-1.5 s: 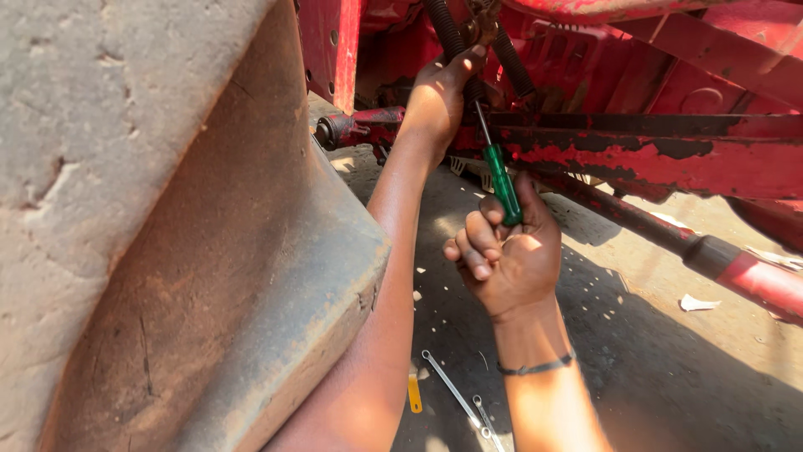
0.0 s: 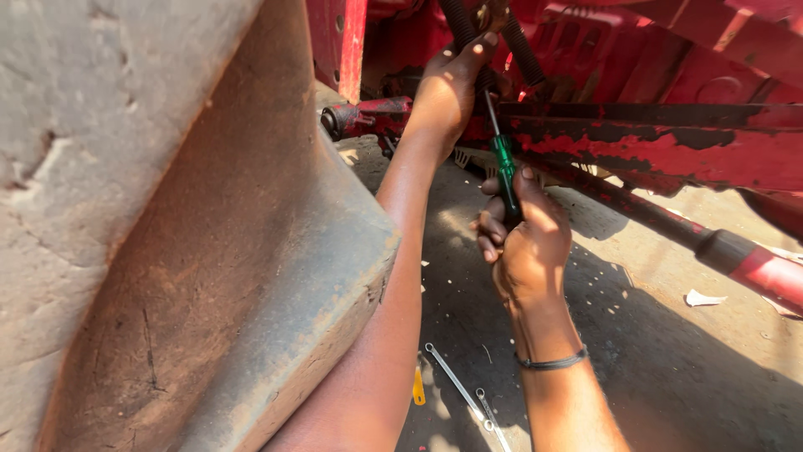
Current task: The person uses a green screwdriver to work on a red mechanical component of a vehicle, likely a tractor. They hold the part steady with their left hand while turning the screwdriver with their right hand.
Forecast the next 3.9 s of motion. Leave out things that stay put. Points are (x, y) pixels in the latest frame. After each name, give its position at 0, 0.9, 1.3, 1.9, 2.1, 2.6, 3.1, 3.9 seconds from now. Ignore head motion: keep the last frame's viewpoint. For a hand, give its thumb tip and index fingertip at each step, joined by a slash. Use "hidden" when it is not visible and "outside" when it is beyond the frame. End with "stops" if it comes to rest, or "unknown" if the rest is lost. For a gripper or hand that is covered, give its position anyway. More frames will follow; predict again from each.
left hand: (486, 37)/(498, 58) (491, 43)/(493, 63) (492, 41)/(495, 69) (488, 43)/(492, 72) (486, 44)/(486, 79) (492, 42)/(494, 73) (471, 44)/(485, 50) (474, 46)/(484, 61)
right hand: (534, 173)/(492, 192) (546, 169)/(492, 185) (500, 177)/(520, 194) (538, 159)/(488, 190) (502, 185)/(542, 192) (536, 167)/(502, 193) (507, 181)/(528, 188) (500, 176)/(525, 179)

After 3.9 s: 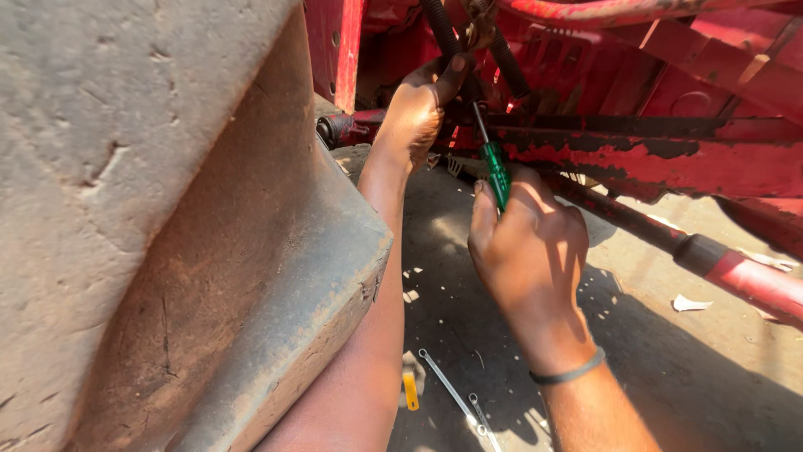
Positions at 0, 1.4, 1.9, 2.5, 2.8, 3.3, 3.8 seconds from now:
left hand: (463, 60)/(474, 74) (460, 69)/(469, 81) (449, 72)/(458, 71) (454, 58)/(468, 56) (456, 59)/(469, 56) (453, 57)/(470, 62) (453, 56)/(465, 71)
right hand: (488, 183)/(513, 187) (518, 165)/(478, 186) (480, 175)/(489, 190) (481, 185)/(508, 208) (506, 178)/(482, 195) (482, 186)/(504, 186) (505, 167)/(476, 180)

